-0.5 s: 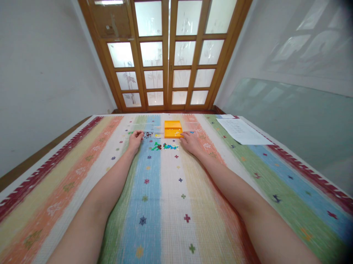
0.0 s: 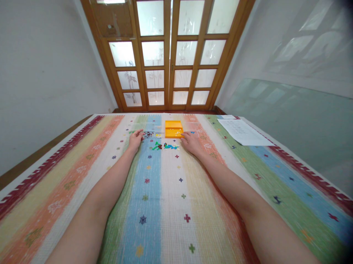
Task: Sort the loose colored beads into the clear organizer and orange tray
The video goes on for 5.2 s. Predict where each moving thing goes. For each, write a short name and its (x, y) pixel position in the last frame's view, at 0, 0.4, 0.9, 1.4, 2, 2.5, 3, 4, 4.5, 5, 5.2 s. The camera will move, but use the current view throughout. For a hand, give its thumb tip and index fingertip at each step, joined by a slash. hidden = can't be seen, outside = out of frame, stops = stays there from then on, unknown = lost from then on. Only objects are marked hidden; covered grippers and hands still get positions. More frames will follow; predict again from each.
green bead: (153, 150) (152, 149) (152, 149) (153, 147) (140, 133) hidden hidden hidden hidden hidden hidden
green bead: hidden hidden hidden hidden hidden hidden (153, 145) (148, 137) (129, 129) (125, 132) (125, 132)
left hand: (144, 134)/(144, 130) (153, 146)/(155, 145) (152, 150)/(153, 149) (154, 149)/(154, 149) (141, 133)/(141, 132) (136, 132)/(136, 129) (153, 145)/(153, 146) (148, 139)/(148, 138) (130, 131)/(130, 129) (125, 133)/(125, 131) (125, 133)/(125, 132)

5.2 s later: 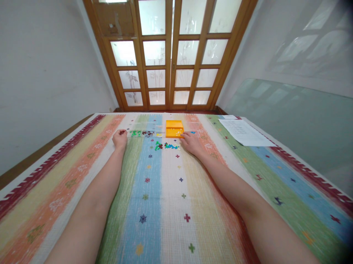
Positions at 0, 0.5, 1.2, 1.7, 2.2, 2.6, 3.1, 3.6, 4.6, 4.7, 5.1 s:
green bead: hidden hidden hidden hidden (154, 142) (155, 140) (136, 132) hidden hidden hidden hidden
left hand: (126, 132)/(126, 131) (127, 133)/(126, 132) (144, 137)/(145, 136) (154, 143)/(160, 142) (154, 143)/(156, 144) (154, 140)/(156, 141) (136, 132)/(138, 130) (130, 134)/(132, 129) (151, 143)/(153, 142) (152, 144)/(154, 143) (153, 144)/(154, 145)

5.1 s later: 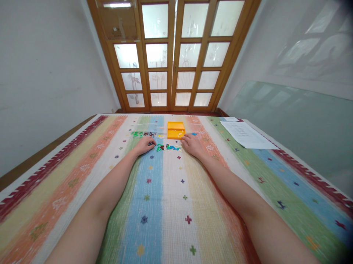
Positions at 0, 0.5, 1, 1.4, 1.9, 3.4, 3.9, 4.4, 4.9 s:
green bead: (154, 145) (154, 144) (149, 136) (136, 132) hidden hidden hidden hidden hidden
white bead: hidden hidden hidden hidden hidden (170, 138) (181, 133) hidden hidden
left hand: (154, 145)/(156, 146) (155, 145)/(155, 145) (149, 138)/(150, 138) (136, 132)/(137, 131) (143, 135)/(145, 133) (158, 144)/(160, 145) stops
right hand: (183, 141)/(181, 139) (183, 141)/(181, 139) (183, 141)/(181, 139) (182, 141)/(181, 139) (182, 142)/(179, 140) (174, 144)/(169, 140) (184, 138)/(180, 133) (173, 145)/(169, 143) (172, 149)/(166, 146)

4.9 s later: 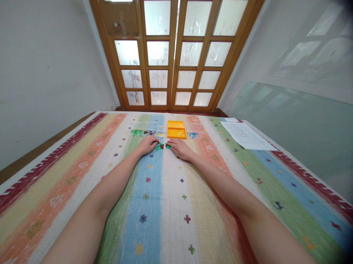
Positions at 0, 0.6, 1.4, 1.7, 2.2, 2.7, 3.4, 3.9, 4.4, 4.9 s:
white bead: hidden (168, 143) (181, 132) hidden hidden hidden hidden hidden hidden hidden
white bead: hidden hidden hidden hidden hidden hidden (165, 145) (168, 138) (182, 132) hidden
right hand: (171, 148)/(166, 145) (171, 146)/(166, 143) (184, 137)/(180, 132) (177, 140)/(173, 136) (169, 148)/(164, 144) (169, 147)/(164, 146) (168, 149)/(162, 146) (171, 143)/(167, 139) (183, 134)/(180, 131) (174, 141)/(170, 138)

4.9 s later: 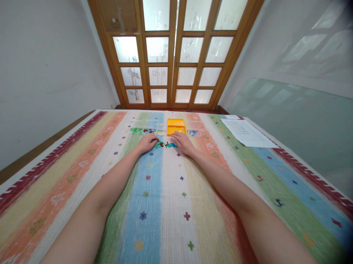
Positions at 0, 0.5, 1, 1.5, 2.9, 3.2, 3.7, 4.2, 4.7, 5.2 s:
blue bead: hidden hidden (166, 142) (189, 128) hidden hidden hidden hidden hidden hidden
dark brown bead: hidden hidden hidden hidden hidden hidden (164, 144) (151, 132) (144, 128) hidden
left hand: (157, 141)/(160, 142) (157, 141)/(160, 142) (157, 141)/(159, 142) (159, 143)/(162, 143) (162, 144)/(164, 146) (163, 145)/(166, 145) (163, 145)/(166, 147) (152, 133)/(155, 132) (142, 132)/(145, 127) (152, 136)/(155, 136)
right hand: (174, 139)/(170, 136) (167, 148)/(161, 145) (168, 145)/(163, 142) (192, 128)/(187, 127) (193, 130)/(190, 132) (192, 130)/(189, 132) stops

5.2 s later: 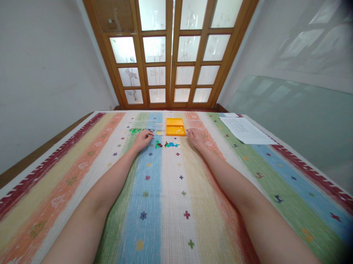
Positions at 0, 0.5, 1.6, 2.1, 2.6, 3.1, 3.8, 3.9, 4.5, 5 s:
green bead: hidden hidden hidden hidden (156, 142) (152, 133) (137, 130) hidden hidden hidden
green bead: hidden hidden hidden hidden hidden hidden hidden (153, 146) (152, 142) (148, 133)
left hand: (151, 137)/(154, 137) (159, 144)/(162, 146) (155, 142)/(158, 142) (155, 142)/(156, 143) (156, 142)/(157, 143) (153, 135)/(154, 136) (136, 131)/(137, 126) (139, 132)/(141, 129) (152, 142)/(155, 143) (148, 135)/(149, 134)

